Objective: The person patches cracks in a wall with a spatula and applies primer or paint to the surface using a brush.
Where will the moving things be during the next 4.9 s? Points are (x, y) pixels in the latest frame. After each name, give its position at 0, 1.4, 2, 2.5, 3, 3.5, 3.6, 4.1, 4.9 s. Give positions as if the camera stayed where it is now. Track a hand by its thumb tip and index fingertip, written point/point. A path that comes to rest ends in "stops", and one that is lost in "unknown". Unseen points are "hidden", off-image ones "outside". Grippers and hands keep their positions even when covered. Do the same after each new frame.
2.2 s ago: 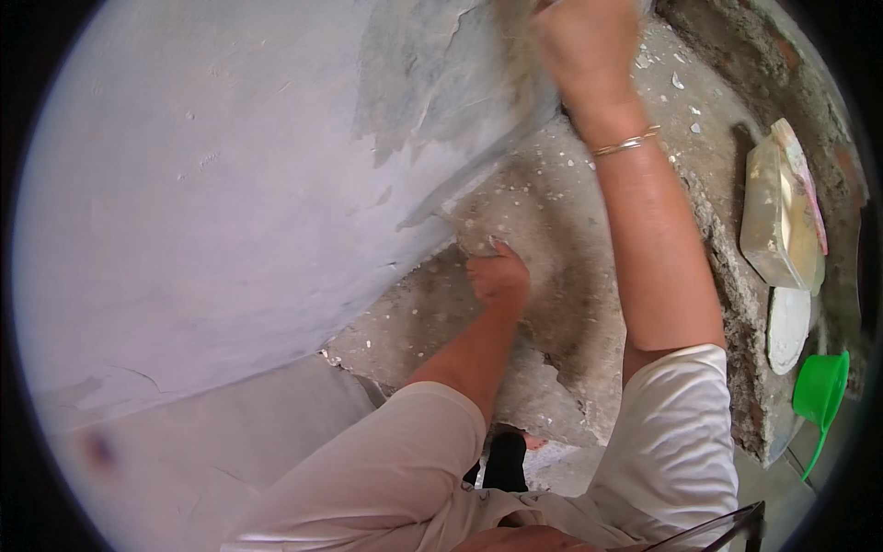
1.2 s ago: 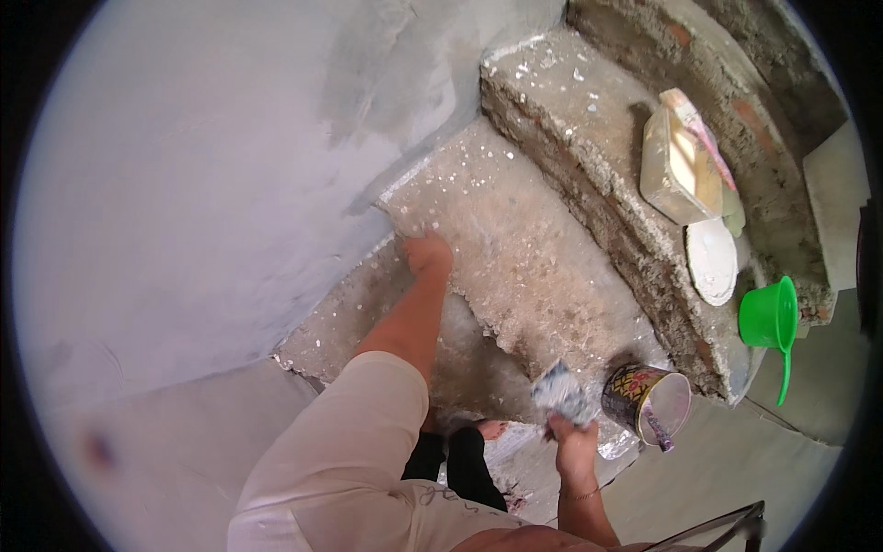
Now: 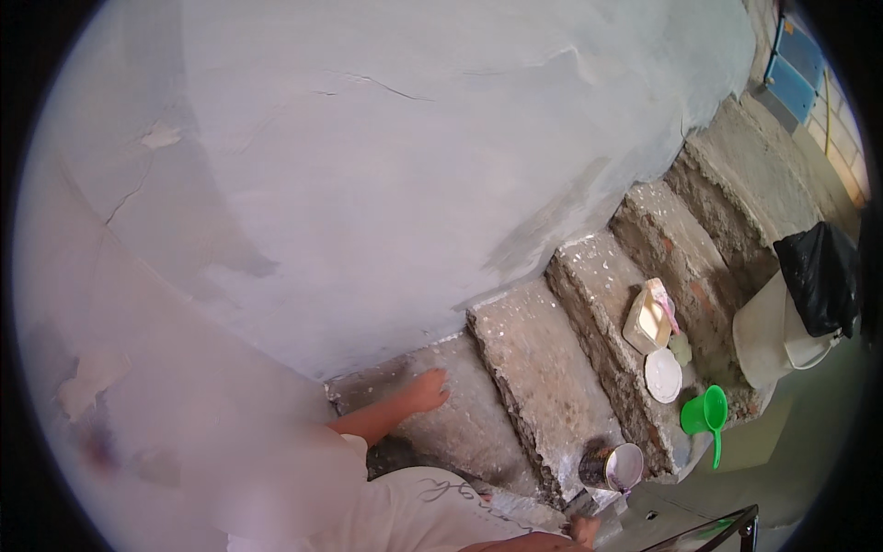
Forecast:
plaster-covered metal scraper: (589, 505) hidden hidden hidden hidden hidden hidden hidden (584, 453)
left hand: (448, 391)/(442, 379) (240, 153)/(178, 143) (223, 154)/(157, 140) (228, 167)/(170, 144) (222, 163)/(160, 142) (243, 187)/(187, 163) (266, 217)/(212, 191) (282, 299)/(237, 280) (410, 427)/(397, 404)
right hand: (574, 515)/(574, 513) (524, 394)/(523, 385) (434, 328)/(433, 309) (372, 292)/(370, 273) (369, 300)/(368, 280) (399, 336)/(395, 319) (400, 344)/(395, 327) (456, 371)/(450, 357) (592, 459)/(588, 453)

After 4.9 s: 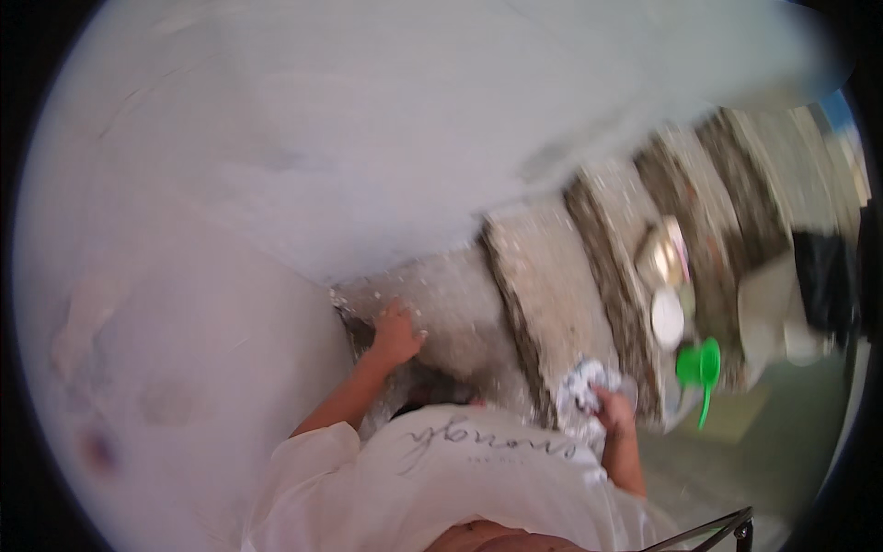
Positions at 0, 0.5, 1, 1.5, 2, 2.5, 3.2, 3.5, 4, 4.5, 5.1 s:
plaster-covered metal scraper: (586, 382) (618, 417) (661, 351) (654, 324) (652, 324) (687, 323) (509, 184) (328, 48) (204, 15) (217, 79) (160, 40)
left hand: (421, 336)/(409, 311) (376, 370)/(365, 355) (343, 387)/(330, 381) (352, 402)/(337, 393) (355, 406)/(341, 398) (359, 415)/(344, 409) (380, 434)/(368, 441) (381, 436)/(374, 447) (382, 429)/(379, 442) (385, 428)/(383, 440) (384, 426)/(385, 436)
right hand: (594, 389)/(590, 382) (617, 425)/(611, 425) (664, 360)/(665, 360) (654, 333)/(652, 334) (655, 334)/(656, 332) (687, 336)/(687, 329) (526, 193)/(522, 178) (358, 78)/(311, 26) (223, 41)/(183, 22) (248, 105)/(211, 77) (196, 50)/(172, 38)

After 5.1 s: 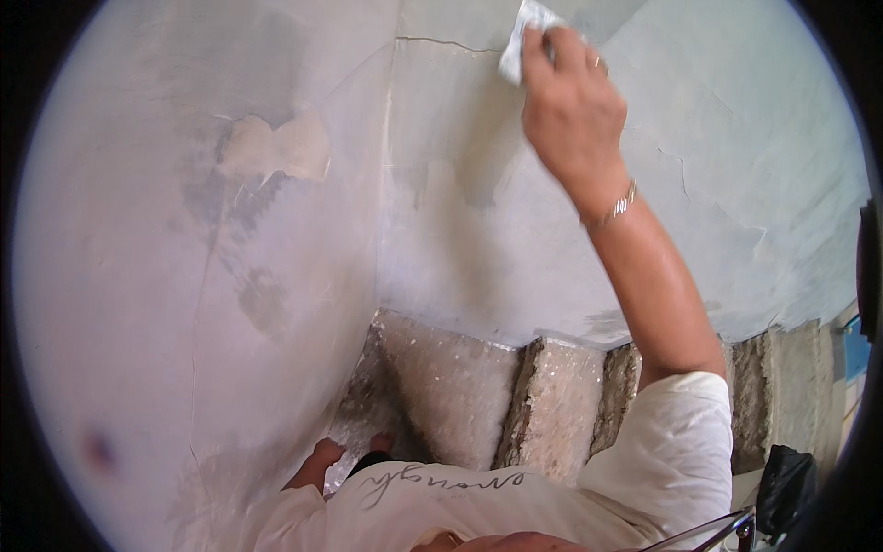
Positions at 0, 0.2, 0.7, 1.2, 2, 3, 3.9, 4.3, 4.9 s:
plaster-covered metal scraper: (528, 41) (522, 96) (516, 79) (557, 30) (522, 108) (566, 11) (475, 129) (515, 296) (533, 415)
left hand: (345, 448)/(339, 456) (346, 445)/(337, 452) (348, 449)/(336, 451) (346, 448)/(335, 454) (345, 450)/(334, 457) (352, 440)/(341, 446) (353, 438)/(343, 444) (360, 434)/(350, 441) (397, 372)/(386, 363)
right hand: (545, 82)/(538, 53) (512, 128)/(505, 105) (514, 114)/(502, 90) (588, 40)/(582, 31) (535, 117)/(533, 97) (608, 6)/(609, 7) (508, 136)/(498, 131) unknown

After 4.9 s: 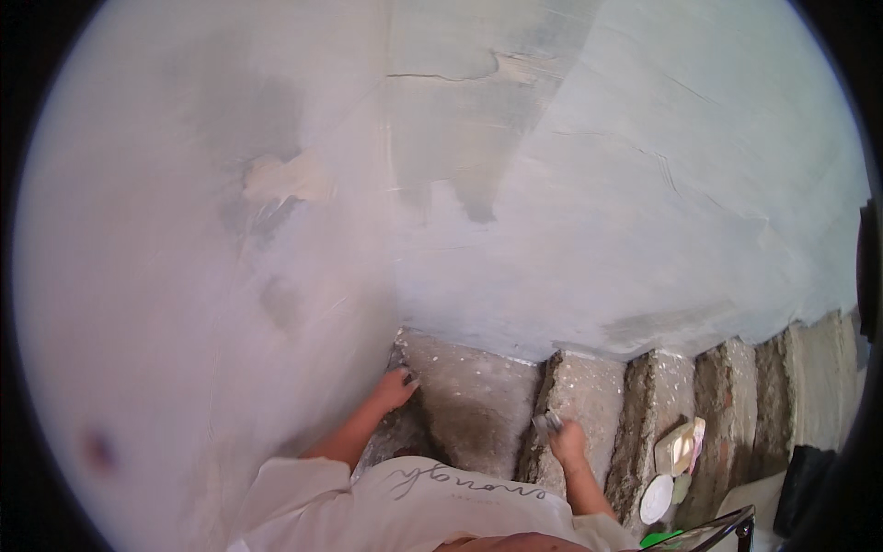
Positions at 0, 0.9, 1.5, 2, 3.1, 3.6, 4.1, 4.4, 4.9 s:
plaster-covered metal scraper: (548, 425) (583, 480) (584, 481) (574, 488) (621, 522) (635, 520) (641, 508) (663, 514) (652, 495)
left hand: (416, 384)/(406, 376) (406, 271)/(354, 211) (365, 253)/(304, 189) (370, 267)/(315, 205) (404, 441)/(410, 411) (374, 438)/(367, 415) (360, 435)/(351, 416) stops
right hand: (547, 428)/(554, 429) (584, 481)/(588, 479) (580, 482)/(586, 478) (572, 491)/(578, 491) (624, 527)/(624, 526) (638, 523)/(639, 524) (645, 512)/(646, 513) (660, 515)/(660, 517) (659, 499)/(660, 497)

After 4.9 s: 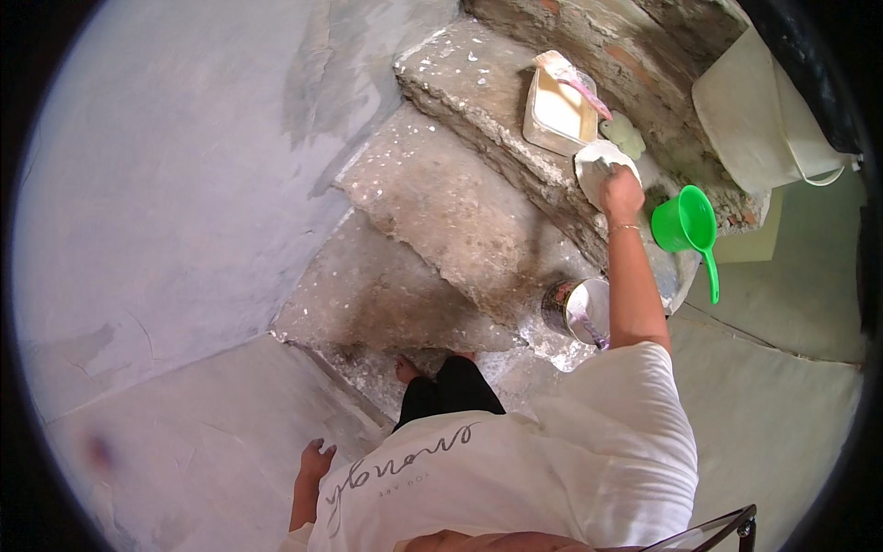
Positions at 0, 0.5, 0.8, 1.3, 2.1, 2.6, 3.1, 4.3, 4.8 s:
plaster-covered metal scraper: (602, 174) (595, 177) (633, 178) (598, 160) (133, 504) hidden (93, 480) hidden (133, 515)
left hand: (335, 448)/(320, 442) (338, 449)/(324, 444) (343, 452)/(329, 447) (341, 452)/(325, 443) (393, 463)/(387, 464) (389, 455)/(384, 455) (380, 453)/(373, 452) stops
right hand: (615, 172)/(614, 167) (608, 174)/(605, 168) (639, 178)/(638, 174) (602, 177)/(597, 159) (145, 509)/(134, 503) unknown

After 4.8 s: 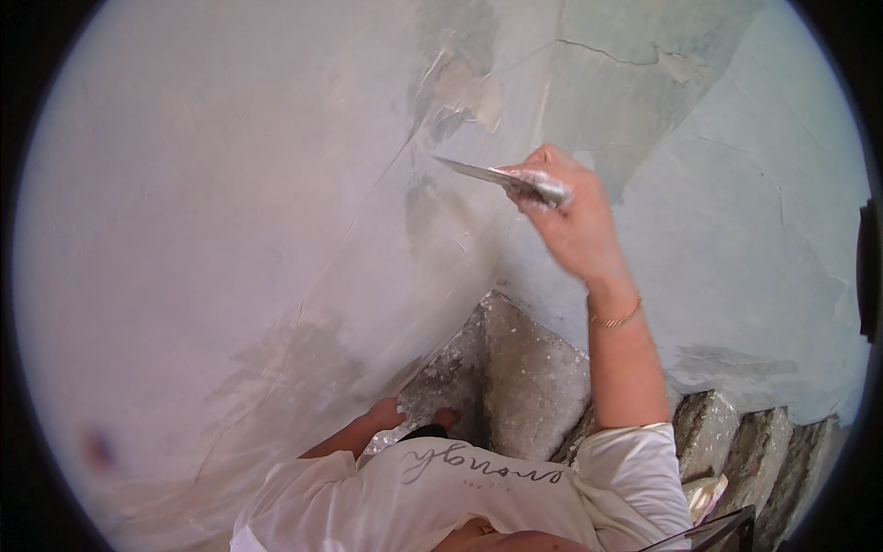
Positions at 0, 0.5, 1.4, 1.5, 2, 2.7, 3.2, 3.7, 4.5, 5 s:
plaster-covered metal scraper: (501, 179) (503, 33) (546, 144) (535, 122) (520, 121) (540, 147) (522, 209) (646, 462) outside (632, 549)
left hand: (409, 418)/(399, 406) (401, 419)/(391, 408) (397, 417)/(387, 405) (398, 417)/(389, 405) (396, 417)/(386, 405) (393, 419)/(384, 407) (395, 412)/(387, 399) (404, 417)/(395, 404) (375, 381)/(365, 370) (369, 378)/(361, 365)
right hand: (509, 202)/(495, 183) (522, 44)/(525, 37) (539, 175)/(537, 166) (530, 147)/(531, 152) (518, 113)/(519, 114) (539, 138)/(535, 133) (529, 207)/(527, 204) (644, 463)/(643, 462) outside (631, 551)/outside

